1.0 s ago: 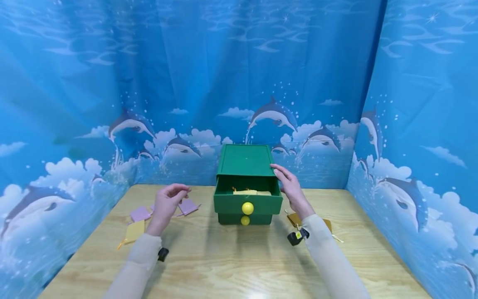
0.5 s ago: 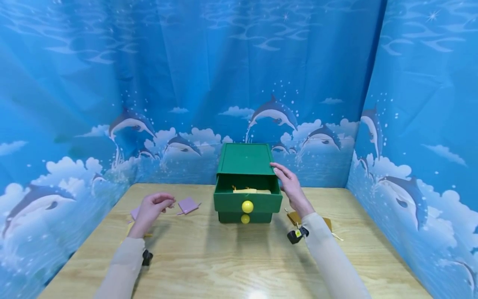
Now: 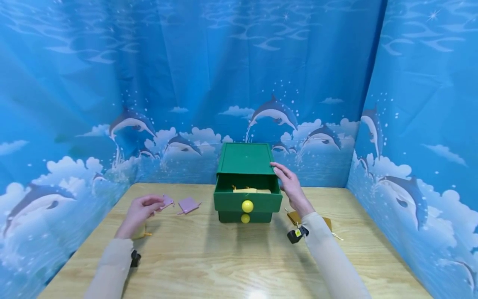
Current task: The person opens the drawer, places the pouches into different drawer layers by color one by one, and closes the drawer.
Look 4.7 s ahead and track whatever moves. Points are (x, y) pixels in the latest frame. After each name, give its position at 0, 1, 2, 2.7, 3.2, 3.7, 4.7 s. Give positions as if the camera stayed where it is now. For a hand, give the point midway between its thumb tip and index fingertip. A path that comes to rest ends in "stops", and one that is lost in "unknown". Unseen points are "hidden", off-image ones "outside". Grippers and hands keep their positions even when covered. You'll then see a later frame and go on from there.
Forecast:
yellow drawstring pouch: (140, 233) (138, 230) (140, 231) (163, 214) (175, 202) (184, 189) (198, 176)
left hand: (161, 201) (135, 227) (138, 233) (156, 214) (166, 197) (174, 187) (186, 174)

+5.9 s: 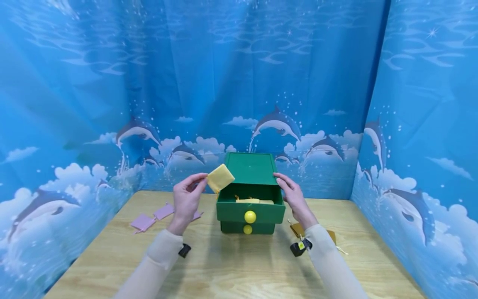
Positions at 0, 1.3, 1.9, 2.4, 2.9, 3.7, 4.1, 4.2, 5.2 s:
yellow drawstring pouch: (220, 178) (239, 197) (239, 200) (239, 200) (239, 200) (239, 200) (239, 200) (239, 200) hidden
green top drawer with yellow knob: (250, 212) (250, 212) (250, 212) (250, 212) (250, 212) (251, 211) (252, 211) (252, 210) (251, 200)
left hand: (206, 177) (230, 192) (223, 185) (221, 190) (238, 208) (253, 220) (255, 218) (255, 217) (253, 205)

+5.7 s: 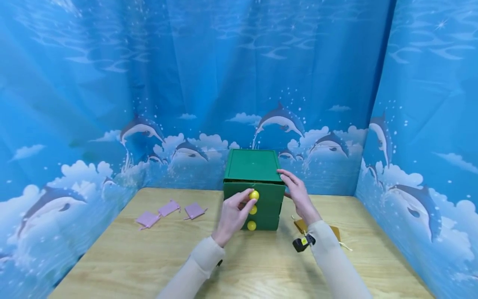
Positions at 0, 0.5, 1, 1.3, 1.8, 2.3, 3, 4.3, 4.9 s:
green middle drawer with yellow knob: (254, 209) (254, 209) (254, 209) (254, 209) (254, 209) (253, 207) (254, 208) (254, 220) (253, 224)
left hand: (255, 196) (255, 192) (255, 191) (252, 197) (250, 208) (254, 209) (255, 211) (255, 225) (255, 231)

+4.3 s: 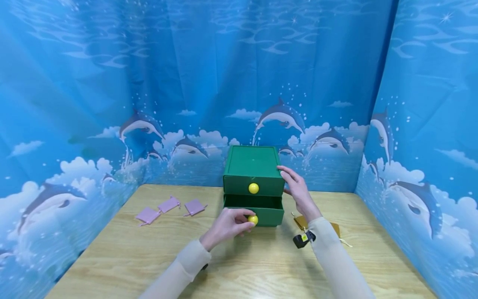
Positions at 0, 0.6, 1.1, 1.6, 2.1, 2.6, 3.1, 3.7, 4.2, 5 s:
green middle drawer with yellow knob: (254, 217) (253, 221) (253, 225) stops
left hand: (255, 222) (255, 228) (254, 231) (254, 233) (250, 229) (232, 213) (220, 203) (212, 196) (203, 201) (191, 209)

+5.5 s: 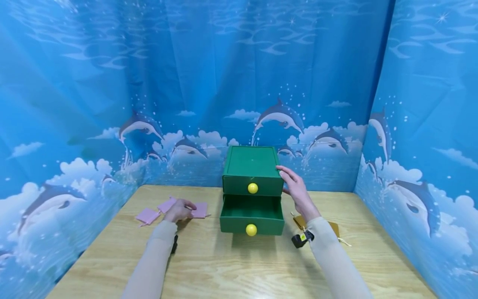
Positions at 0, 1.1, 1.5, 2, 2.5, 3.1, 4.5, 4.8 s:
lilac drawstring pouch: (199, 210) (199, 204) (202, 197) (202, 192) (201, 188) (209, 182) (240, 193) (248, 196)
left hand: (193, 214) (194, 204) (197, 198) (197, 194) (198, 189) (202, 186) (229, 191) (237, 192)

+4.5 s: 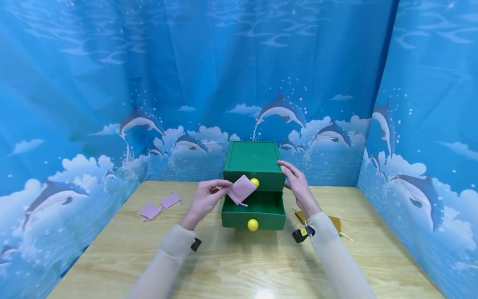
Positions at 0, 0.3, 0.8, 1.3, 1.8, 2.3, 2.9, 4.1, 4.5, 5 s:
lilac drawstring pouch: (241, 189) (249, 192) (258, 197) (261, 203) (263, 206) (265, 208) stops
left hand: (230, 187) (238, 188) (249, 194) (253, 200) (256, 203) (260, 205) (259, 199) (239, 193) (227, 189) (219, 188)

